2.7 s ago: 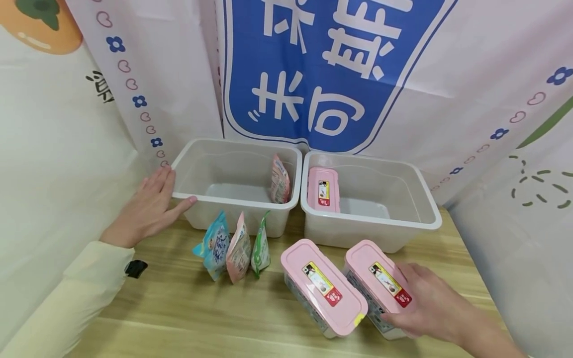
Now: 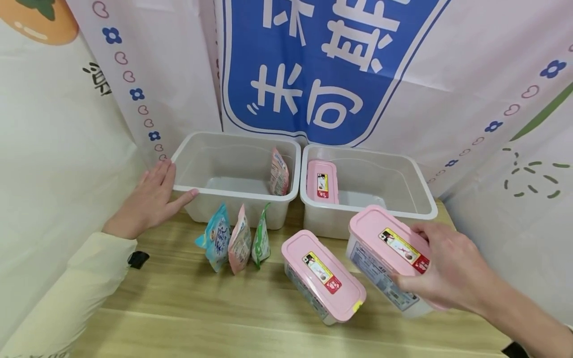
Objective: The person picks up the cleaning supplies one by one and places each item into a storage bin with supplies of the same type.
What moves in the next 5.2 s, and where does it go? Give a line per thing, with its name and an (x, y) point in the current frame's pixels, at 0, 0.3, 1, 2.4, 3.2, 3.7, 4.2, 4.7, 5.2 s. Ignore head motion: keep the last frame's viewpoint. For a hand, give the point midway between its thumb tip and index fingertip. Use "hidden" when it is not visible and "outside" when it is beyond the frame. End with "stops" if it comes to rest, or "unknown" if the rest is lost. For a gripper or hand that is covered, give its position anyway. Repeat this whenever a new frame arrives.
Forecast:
white box with pink lid: (393, 261) (398, 252) (406, 219) (380, 164) (377, 167) (367, 175) (363, 178) (361, 181) (359, 183)
right hand: (392, 253) (393, 243) (401, 207) (373, 153) (368, 153) (359, 166) (356, 174) (353, 181) (349, 185)

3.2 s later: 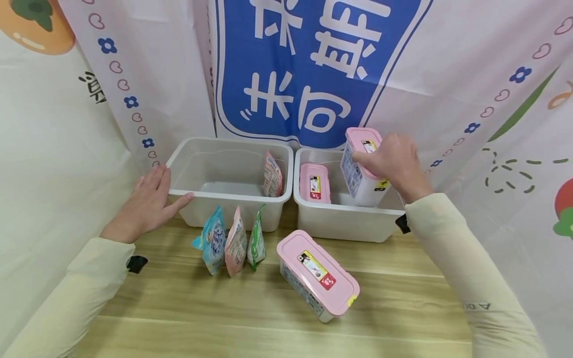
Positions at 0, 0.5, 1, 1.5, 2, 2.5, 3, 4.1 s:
white box with pink lid: (365, 167) (356, 175) (353, 179) (352, 181) (350, 183) (348, 185) stops
right hand: (357, 154) (349, 167) (346, 175) (344, 181) (340, 186) (340, 188) (337, 189) (333, 191)

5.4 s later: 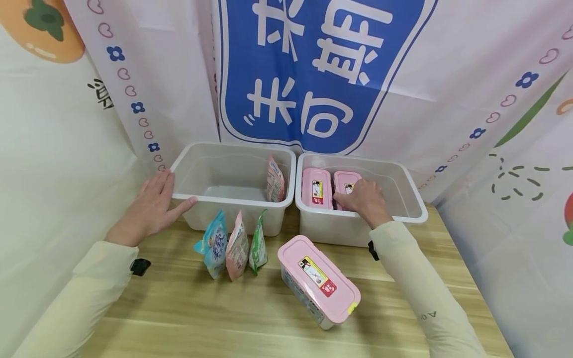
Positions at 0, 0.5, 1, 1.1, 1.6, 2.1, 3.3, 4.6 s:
right hand: (337, 196) (343, 194) (343, 185) (341, 189) (334, 214) (315, 231) (304, 279) (305, 275)

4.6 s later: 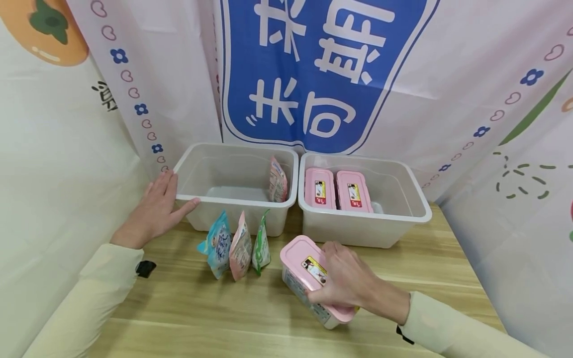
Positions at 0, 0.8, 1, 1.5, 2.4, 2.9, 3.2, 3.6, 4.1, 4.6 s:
white box with pink lid: (319, 281) (333, 272) (340, 270) (358, 259) (377, 216) (382, 198) (391, 189) (398, 181) (399, 174) (396, 175)
right hand: (308, 275) (323, 265) (329, 262) (343, 247) (360, 199) (368, 183) (377, 176) (386, 168) (389, 158) (384, 160)

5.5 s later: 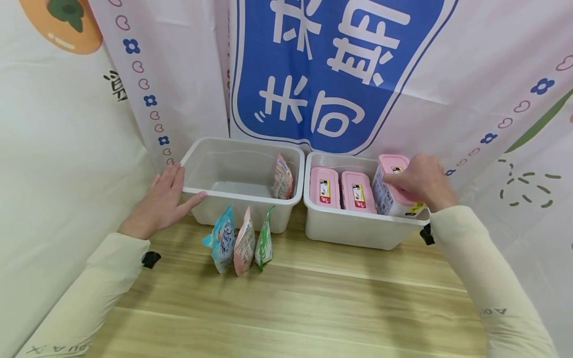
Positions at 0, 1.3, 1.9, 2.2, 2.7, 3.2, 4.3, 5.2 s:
white box with pink lid: (397, 187) (392, 193) stops
right hand: (383, 182) (378, 191) (376, 192) (374, 190) (373, 197) (373, 199) (377, 200) (399, 191)

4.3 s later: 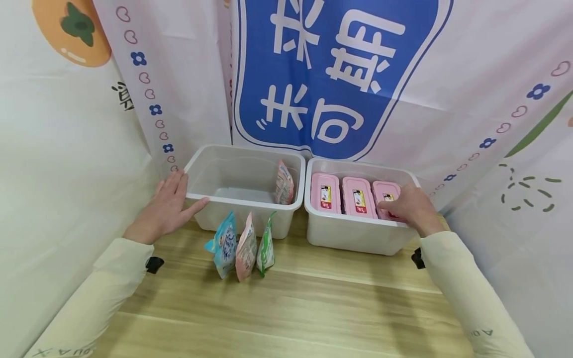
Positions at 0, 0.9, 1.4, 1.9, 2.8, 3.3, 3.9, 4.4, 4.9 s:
right hand: (377, 204) (399, 196) (401, 204) (401, 203) unknown

